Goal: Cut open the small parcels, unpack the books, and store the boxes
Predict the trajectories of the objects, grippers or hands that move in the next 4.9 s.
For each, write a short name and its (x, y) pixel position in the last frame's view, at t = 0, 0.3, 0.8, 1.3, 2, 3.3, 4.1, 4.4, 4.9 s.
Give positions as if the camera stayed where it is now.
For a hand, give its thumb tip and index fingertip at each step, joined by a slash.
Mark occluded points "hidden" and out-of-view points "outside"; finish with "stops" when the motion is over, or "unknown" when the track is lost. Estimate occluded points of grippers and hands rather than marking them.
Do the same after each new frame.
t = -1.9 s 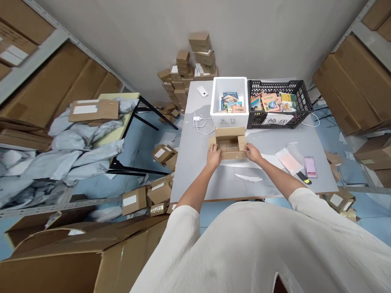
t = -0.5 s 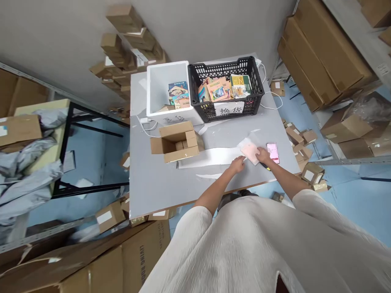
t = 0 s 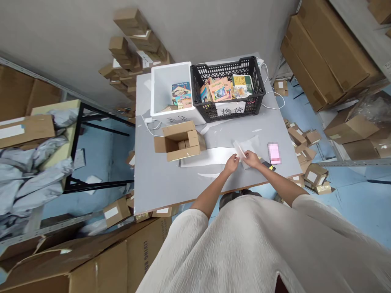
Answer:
small orange book: (240, 151) (232, 162) (234, 158) (233, 162) (238, 161) (246, 161) (247, 158) stops
translucent white wrapping sleeve: (239, 149) (229, 159) (223, 163) (218, 162) (214, 161) (231, 155) (200, 143) (177, 140) (180, 138)
left hand: (238, 157)/(237, 155) (226, 163)/(224, 158) (232, 175)/(237, 168) (224, 176)/(227, 172) (216, 169)/(218, 167) (233, 164)/(235, 162) (199, 152)/(203, 145) (177, 151)/(176, 144) (180, 150)/(181, 144)
right hand: (244, 159)/(243, 156) (236, 162)/(234, 160) (238, 164)/(243, 161) (240, 165)/(242, 161) (246, 165)/(246, 163) (244, 169)/(242, 161) (203, 146)/(201, 143) (187, 146)/(182, 145) (192, 151)/(188, 142)

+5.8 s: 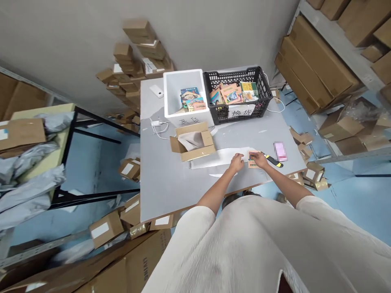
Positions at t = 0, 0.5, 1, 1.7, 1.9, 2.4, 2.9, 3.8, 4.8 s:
small orange book: (254, 160) (253, 159) (249, 161) (241, 164) (241, 163) (242, 166) (240, 154) (238, 151) (234, 133)
left hand: (241, 161)/(244, 156) (250, 169)/(252, 163) (244, 161)/(245, 155) (236, 170)/(237, 167) (235, 170)/(237, 167) (239, 172)/(239, 169) (243, 155)/(242, 156) (241, 153)/(242, 153) (228, 144)/(227, 136)

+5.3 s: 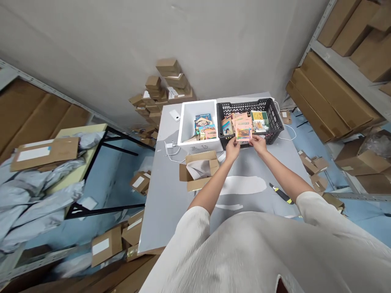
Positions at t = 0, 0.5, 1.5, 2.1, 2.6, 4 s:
open small cardboard box: (200, 170) (200, 170) (205, 173) (206, 172) (198, 178) outside
small orange book: (244, 133) (242, 123) (242, 123) (242, 123) (242, 123) hidden
translucent white wrapping sleeve: (199, 168) (199, 168) (202, 171) (205, 169) (197, 177) hidden
left hand: (239, 143)/(238, 136) (232, 149)/(234, 143) (198, 190)/(192, 174) (193, 179)/(190, 169) (185, 193)/(183, 185) outside
right hand: (247, 138)/(249, 136) (244, 144)/(244, 143) (220, 173)/(221, 169) (219, 176)/(221, 172) (215, 181)/(216, 176) outside

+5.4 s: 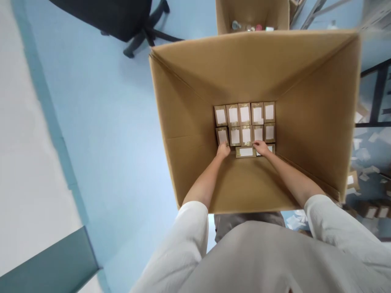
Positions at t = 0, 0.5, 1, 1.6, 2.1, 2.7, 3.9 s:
small taped parcel with white label: (222, 136) (222, 136) (222, 136) (221, 136) (222, 136) (228, 132) outside
right hand: (253, 145)/(250, 145) (231, 146)/(229, 145) (228, 149)/(226, 145) (226, 149)/(225, 145) (227, 146)/(228, 142) (235, 142)/(234, 138) unknown

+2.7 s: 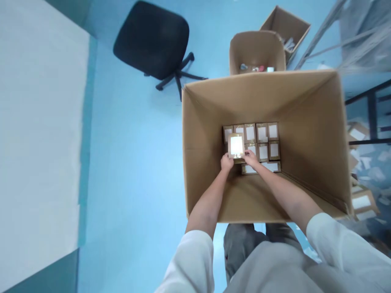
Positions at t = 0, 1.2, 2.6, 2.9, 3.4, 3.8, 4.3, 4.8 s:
small taped parcel with white label: (236, 146) outside outside stops
small taped parcel with white label: (251, 150) (251, 150) (251, 150) (251, 150) (251, 150) (251, 150) (251, 150) (240, 152)
left hand: (232, 158)/(232, 154) outside (333, 186)/(338, 177) (261, 157)/(265, 149) (239, 151)/(241, 147) (241, 154)/(241, 152) (240, 160)/(240, 156) (246, 162)/(240, 155)

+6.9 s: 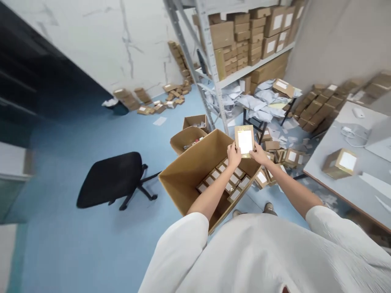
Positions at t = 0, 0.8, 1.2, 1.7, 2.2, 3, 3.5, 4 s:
small taped parcel with white label: (244, 141) (325, 148) (331, 153) (333, 157) (333, 157) hidden hidden hidden

